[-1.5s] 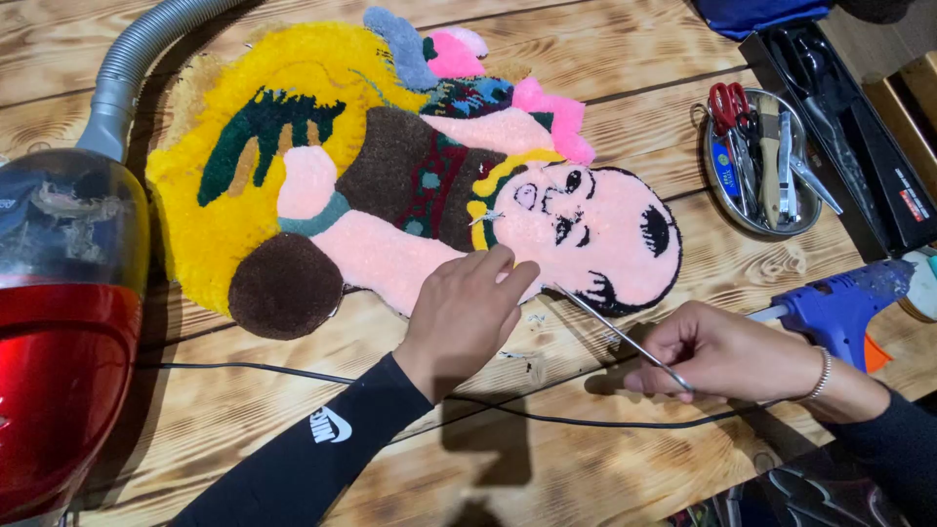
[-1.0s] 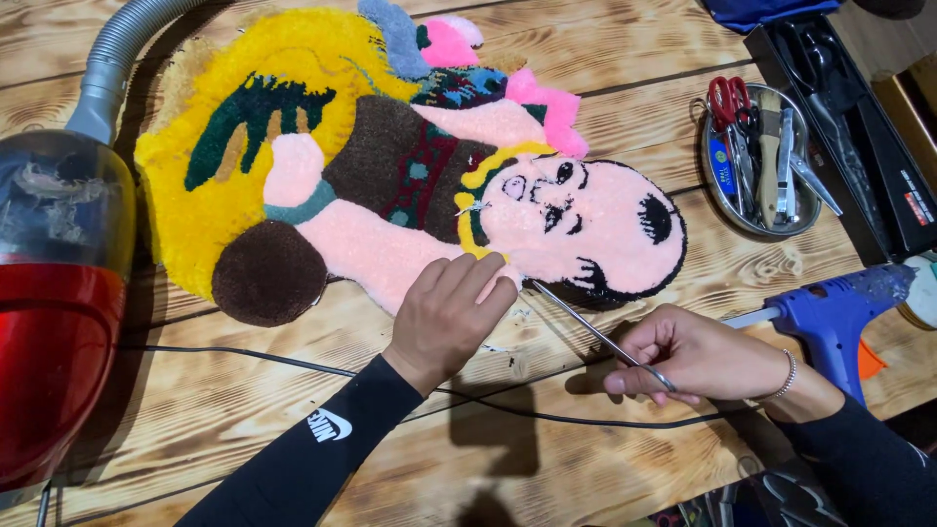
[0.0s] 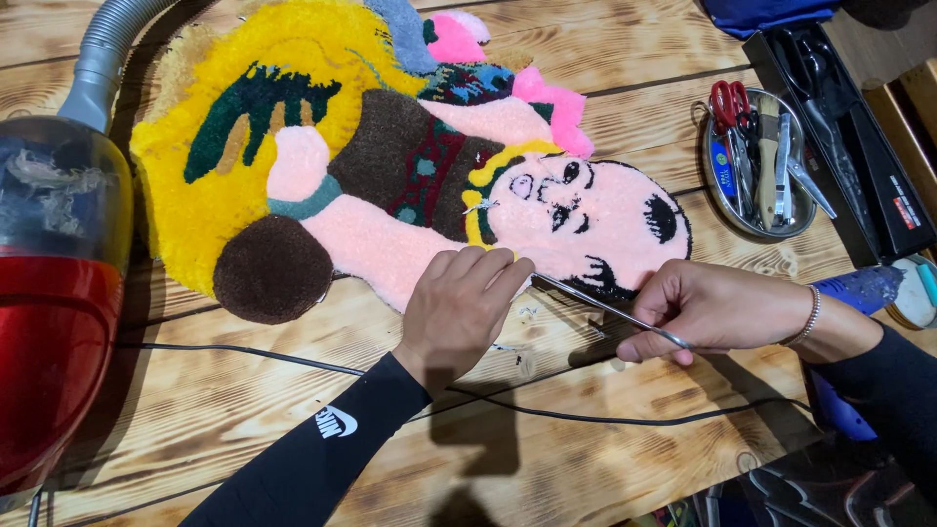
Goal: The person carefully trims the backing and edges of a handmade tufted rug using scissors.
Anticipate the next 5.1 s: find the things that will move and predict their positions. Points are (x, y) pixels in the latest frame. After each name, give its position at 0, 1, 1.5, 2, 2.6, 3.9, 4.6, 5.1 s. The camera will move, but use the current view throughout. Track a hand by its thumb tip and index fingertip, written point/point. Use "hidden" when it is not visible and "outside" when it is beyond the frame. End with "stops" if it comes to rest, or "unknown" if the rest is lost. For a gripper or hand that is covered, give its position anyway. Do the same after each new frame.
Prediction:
right hand: (624, 357)/(688, 360) (633, 352)/(689, 345) (629, 345)/(685, 342) (635, 347)/(691, 343) (633, 347)/(691, 338) (619, 355)/(677, 348) (615, 358)/(669, 362) (612, 357)/(664, 363)

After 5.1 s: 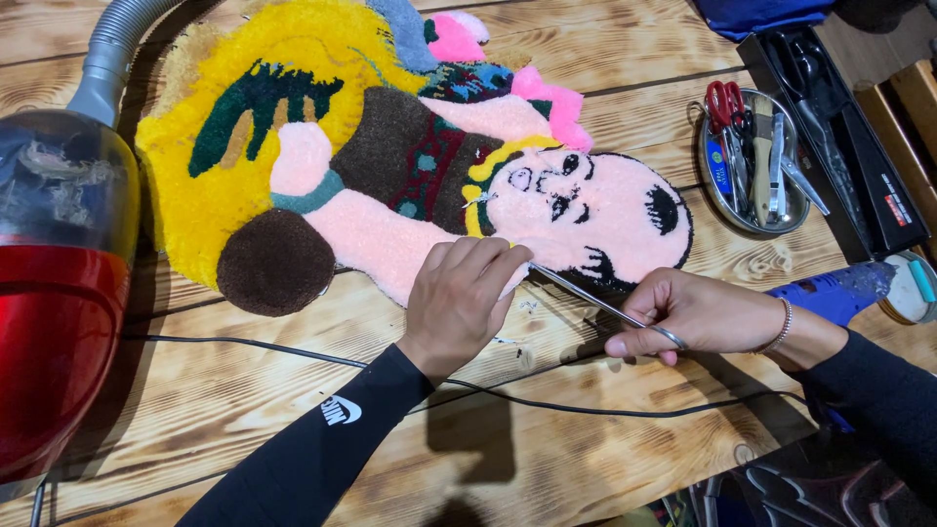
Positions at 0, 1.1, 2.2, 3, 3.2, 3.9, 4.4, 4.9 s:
colorful tufted rug: (400, 161) (402, 161) (401, 162) (418, 163) (418, 171) (412, 166) stops
long silver scissors: (608, 307) (608, 310) (605, 306) (652, 253) (661, 226) (626, 204) (620, 198) (618, 195)
left hand: (511, 289)/(526, 251) (510, 292)/(525, 250) (514, 287)/(527, 255) (539, 202)/(551, 180) (538, 192)/(548, 167) (539, 190)/(547, 174) (534, 185)/(542, 171) (532, 184)/(536, 171)
right hand: (612, 353)/(663, 359) (612, 355)/(666, 361) (610, 344)/(669, 346) (664, 315)/(712, 290) (675, 287)/(730, 261) (672, 256)/(725, 242) (700, 228)/(703, 229) (691, 230)/(695, 224)

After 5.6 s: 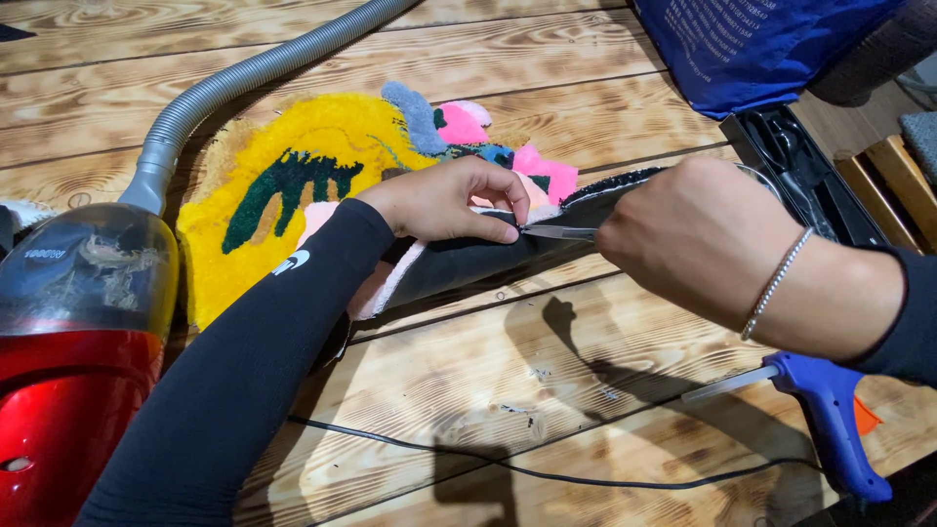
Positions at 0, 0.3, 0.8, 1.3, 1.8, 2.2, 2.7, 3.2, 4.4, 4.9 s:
colorful tufted rug: (406, 224) (401, 208) (401, 195) (399, 196) (399, 197) (399, 198) (399, 197) (401, 198) stops
long silver scissors: (574, 234) (567, 223) (566, 226) (574, 234) (570, 237) (567, 240) (567, 261) (561, 269) (550, 276) (557, 288)
right hand: (652, 254)/(665, 257) (635, 210)/(638, 210) (635, 214)/(627, 212) (643, 248)/(633, 219) (635, 244)/(636, 229) (631, 264)/(641, 245) (599, 306)/(628, 279) (572, 312)/(611, 299) (553, 318)/(596, 317) (555, 336)/(605, 338)

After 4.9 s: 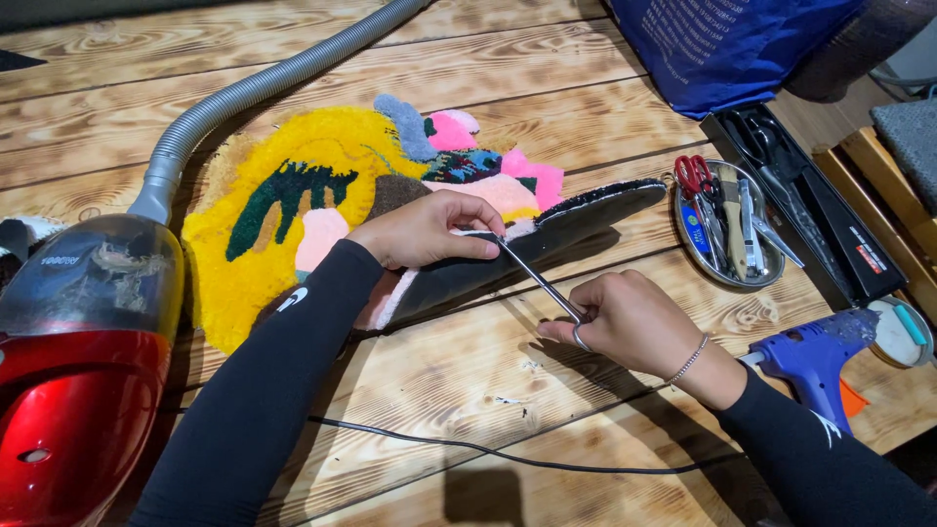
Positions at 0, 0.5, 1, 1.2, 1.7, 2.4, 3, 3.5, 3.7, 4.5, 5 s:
colorful tufted rug: (398, 202) (401, 204) (399, 212) (400, 217) (395, 221) (397, 217) (398, 219) (394, 221) (395, 222) (387, 230) (384, 228)
long silver scissors: (545, 285) (555, 273) (547, 237) (546, 231) (542, 244) (517, 222) (521, 211) (502, 223) (550, 181) (584, 261) (569, 249)
left hand: (493, 256)/(503, 240) (499, 262)/(508, 249) (515, 228)/(507, 239) (510, 233)/(500, 243) (488, 272)/(486, 253) (485, 277)/(493, 260) (488, 282)/(490, 251) (488, 284)/(490, 254) (493, 281)/(497, 254) (487, 286)/(503, 257) (489, 285)/(512, 260)
right hand: (543, 332)/(592, 334) (538, 323)/(600, 330) (537, 276)/(539, 257) (534, 272)/(536, 255) (517, 279)/(519, 250) (513, 268)/(506, 253) (513, 255)/(516, 254) (502, 270)/(513, 262) (526, 228)/(525, 233) (646, 283)/(651, 242) (641, 248)/(646, 231)

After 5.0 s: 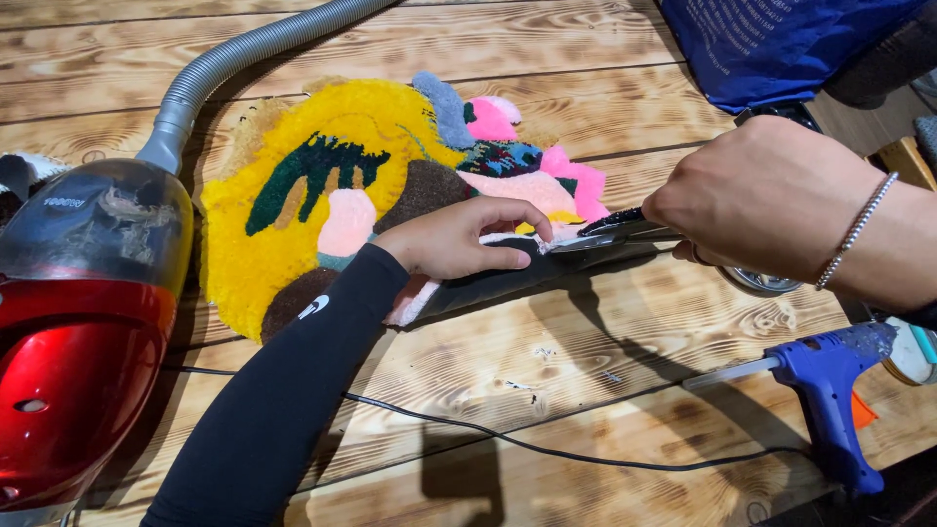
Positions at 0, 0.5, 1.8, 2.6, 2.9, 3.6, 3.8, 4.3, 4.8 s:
long silver scissors: (615, 237) (614, 239) (621, 244) (622, 241) (574, 202) (570, 124) (576, 101) (628, 153) (617, 299)
right hand: (693, 242)/(701, 225) (684, 234)/(702, 217) (687, 273)/(692, 236) (687, 274)/(697, 232) (604, 267)/(622, 211) (563, 191)/(582, 181) (586, 163)/(596, 149) (652, 231)/(703, 197) (625, 365)/(692, 328)

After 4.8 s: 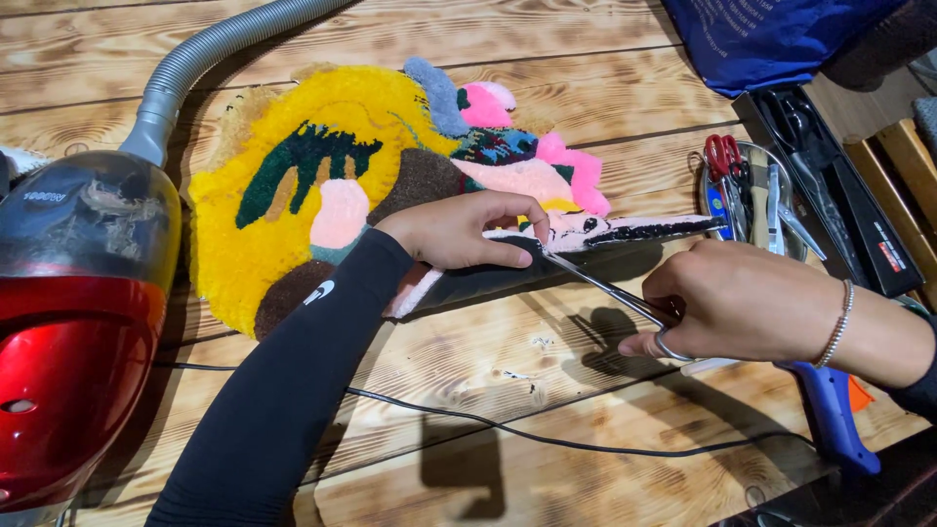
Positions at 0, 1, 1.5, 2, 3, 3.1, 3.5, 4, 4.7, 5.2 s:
long silver scissors: (615, 293) (605, 287) (602, 290) (601, 292) (577, 307) (574, 307) (571, 311) (565, 305) (566, 312) (582, 307)
right hand: (622, 360)/(690, 322) (624, 346)/(673, 325) (628, 342)/(666, 322) (622, 340)/(652, 323) (577, 357)/(609, 360) (572, 352)/(608, 361) (561, 358)/(600, 359) (555, 345)/(597, 363) (549, 355)/(604, 369) (552, 350)/(604, 368)

